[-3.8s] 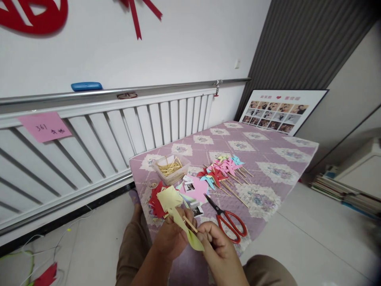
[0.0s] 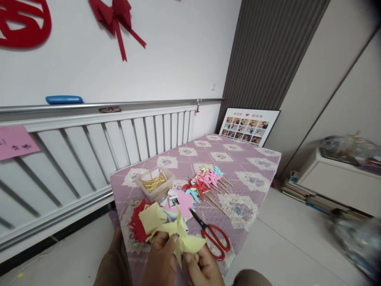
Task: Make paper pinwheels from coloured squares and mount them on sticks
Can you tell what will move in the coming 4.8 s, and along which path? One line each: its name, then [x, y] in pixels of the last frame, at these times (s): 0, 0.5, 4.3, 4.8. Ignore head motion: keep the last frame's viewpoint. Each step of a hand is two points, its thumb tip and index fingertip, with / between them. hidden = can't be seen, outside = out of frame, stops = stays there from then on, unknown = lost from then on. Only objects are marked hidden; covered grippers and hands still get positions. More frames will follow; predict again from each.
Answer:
yellow paper pinwheel on a stick: [180, 237] [179, 234] [213, 186] [211, 188]
right hand: [185, 250]/[181, 253] [185, 246]/[179, 246] [221, 197]/[220, 199] [221, 197]/[220, 197]

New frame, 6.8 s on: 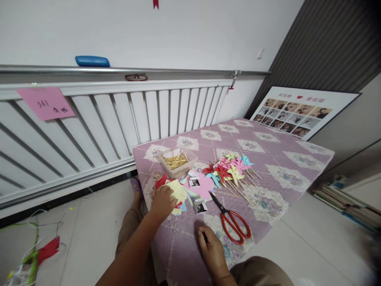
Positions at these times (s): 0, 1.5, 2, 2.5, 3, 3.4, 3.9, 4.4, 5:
yellow paper square: [177, 191] [175, 187] [172, 187] [172, 187] [173, 187] [174, 187] [168, 181] [184, 214] [190, 217]
left hand: [174, 199]/[174, 193] [169, 194]/[171, 197] [165, 191]/[168, 192] [165, 190]/[166, 191] [166, 191]/[168, 193] [166, 193]/[168, 194] [157, 185]/[160, 185] [171, 220]/[177, 219] [168, 216]/[169, 210]
right hand: [200, 232]/[196, 233] [200, 231]/[197, 233] [200, 230]/[197, 233] [200, 230]/[197, 233] [190, 228]/[187, 221] [168, 212]/[168, 199] [168, 213]/[168, 200] [198, 208]/[186, 209] [194, 216]/[191, 213]

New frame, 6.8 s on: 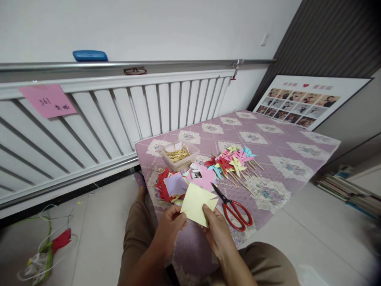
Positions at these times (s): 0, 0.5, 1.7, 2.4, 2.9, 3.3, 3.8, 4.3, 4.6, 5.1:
left hand: [188, 214]/[187, 216] [186, 214]/[182, 217] [185, 216]/[179, 217] [184, 216]/[182, 219] [184, 218]/[179, 218] [184, 218]/[179, 218] [183, 217]/[182, 219] [184, 218]/[180, 219] [184, 217]/[178, 216] [190, 213]/[187, 210]
right hand: [201, 203]/[199, 203] [196, 211]/[197, 207] [195, 210]/[195, 205] [196, 211]/[195, 206] [195, 210]/[194, 206] [195, 211]/[194, 207] [195, 211]/[194, 207] [195, 211]/[194, 207] [196, 210]/[195, 206] [198, 209]/[200, 202]

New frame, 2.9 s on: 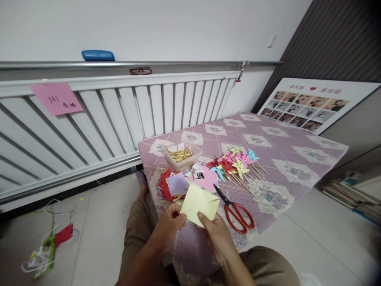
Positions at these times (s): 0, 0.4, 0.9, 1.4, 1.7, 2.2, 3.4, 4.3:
yellow paper square: [200, 206] [199, 207] [199, 207] [198, 206] [200, 205] [203, 206] [204, 227] [205, 234]
left hand: [186, 217]/[182, 218] [186, 217]/[181, 218] [185, 217]/[184, 218] [186, 218]/[182, 218] [186, 216]/[180, 215] [192, 213]/[189, 210] [198, 215]/[195, 218] [203, 221]/[195, 222]
right hand: [198, 210]/[197, 206] [197, 211]/[196, 207] [198, 211]/[196, 207] [197, 210]/[196, 207] [198, 209]/[197, 206] [200, 209]/[202, 202] [206, 215]/[203, 208] [208, 214]/[207, 219]

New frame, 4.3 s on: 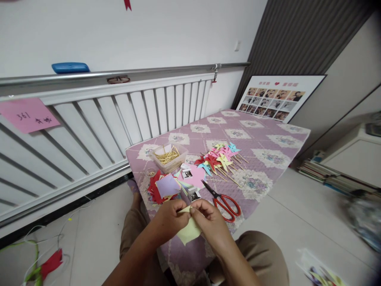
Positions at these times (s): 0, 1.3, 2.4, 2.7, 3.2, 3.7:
yellow paper square: [189, 226] [190, 225] [182, 202] [184, 208] [184, 199] [184, 208]
right hand: [190, 207]/[191, 212] [188, 206]/[192, 214] [196, 208]/[192, 210] [195, 216]/[188, 220] [199, 209]/[195, 210] [191, 218]/[196, 226]

